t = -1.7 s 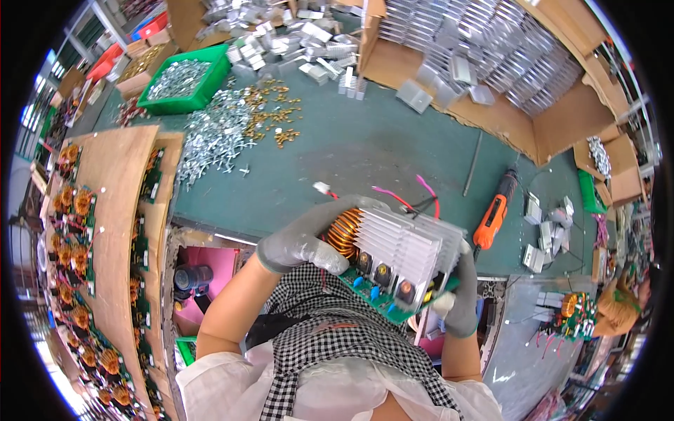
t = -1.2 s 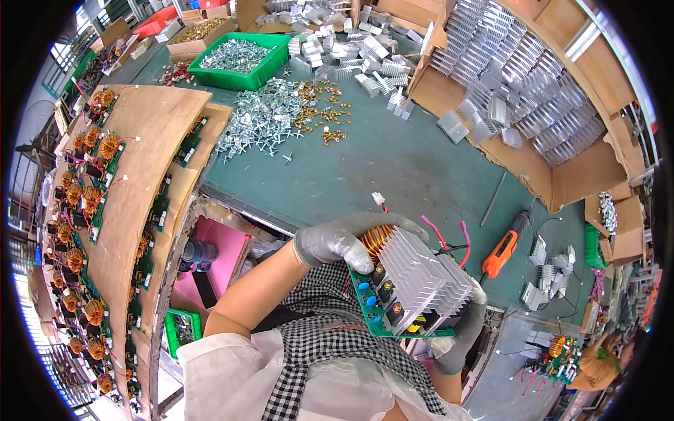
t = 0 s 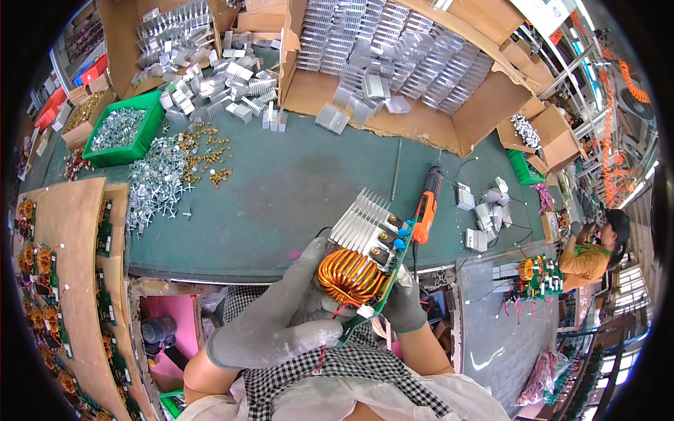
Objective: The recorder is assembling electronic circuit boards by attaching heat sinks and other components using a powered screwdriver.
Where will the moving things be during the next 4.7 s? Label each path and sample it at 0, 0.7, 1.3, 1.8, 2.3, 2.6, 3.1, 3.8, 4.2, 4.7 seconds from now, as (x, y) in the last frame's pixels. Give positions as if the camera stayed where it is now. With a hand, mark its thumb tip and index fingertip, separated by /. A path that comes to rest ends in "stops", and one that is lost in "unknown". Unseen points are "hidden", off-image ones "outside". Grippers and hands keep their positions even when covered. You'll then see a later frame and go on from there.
green circuit board with copper coil and large heat sinks: (366, 263) (359, 259) (357, 256) (342, 273) (395, 268) (476, 284) (516, 282) (546, 269) stops
thin metal rod: (396, 171) (396, 171) (396, 171) (396, 171) (396, 171) (396, 171) (396, 171) (395, 161) (437, 236) hidden
left hand: (350, 338)/(328, 244) (333, 326)/(325, 236) (330, 309)/(321, 240) (323, 303)/(314, 232) (350, 301)/(379, 303) (412, 284)/(444, 283) (354, 253)/(387, 227) (389, 186)/(374, 173) (392, 263)/(387, 255) (336, 300)/(342, 276)
right hand: (395, 262)/(366, 234) (388, 258)/(362, 233) (385, 259)/(361, 235) (396, 291)/(389, 246) (404, 286)/(378, 233) (482, 289)/(492, 267) (519, 288)/(529, 283) (542, 277)/(551, 275) (404, 285)/(407, 260) (398, 343)/(387, 343)

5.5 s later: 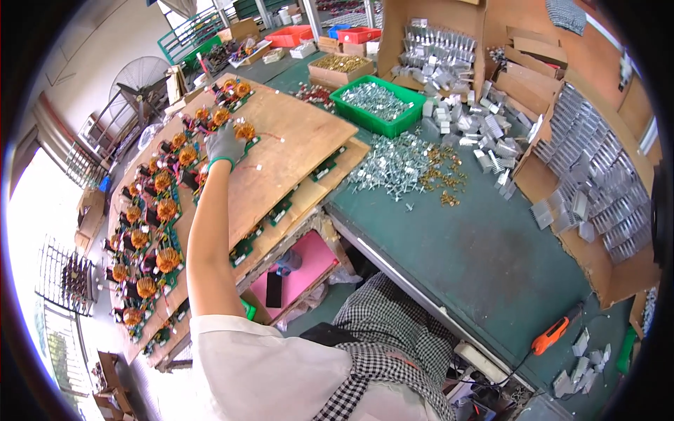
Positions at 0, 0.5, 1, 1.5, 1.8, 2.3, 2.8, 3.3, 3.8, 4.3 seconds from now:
green circuit board with copper coil and red wires: (238, 137) (314, 119) (511, 269) (517, 270) (511, 271) (510, 261) (511, 263) (510, 265) (509, 268) (506, 257)
small aluminium heat sink: (544, 213) (544, 213) (544, 213) (534, 210) (535, 223) (538, 250) (524, 257) (525, 258) (525, 257) hidden
left hand: (242, 139)/(233, 126) (297, 148)/(308, 132) (481, 264)/(496, 268) (481, 288)/(512, 259) (470, 282)/(501, 261) (478, 256)/(502, 249) (512, 236)/(521, 230) (518, 249)/(525, 242) (517, 251)/(528, 240) (509, 260)/(518, 244)
right hand: (490, 363)/(483, 360) (474, 386)/(467, 381) (503, 317)/(501, 307) (531, 211)/(530, 197) (548, 225)/(559, 216) (535, 263)/(548, 238) (523, 266)/(533, 246) (521, 267)/(532, 244) (522, 268)/(532, 243) (519, 272)/(531, 252)

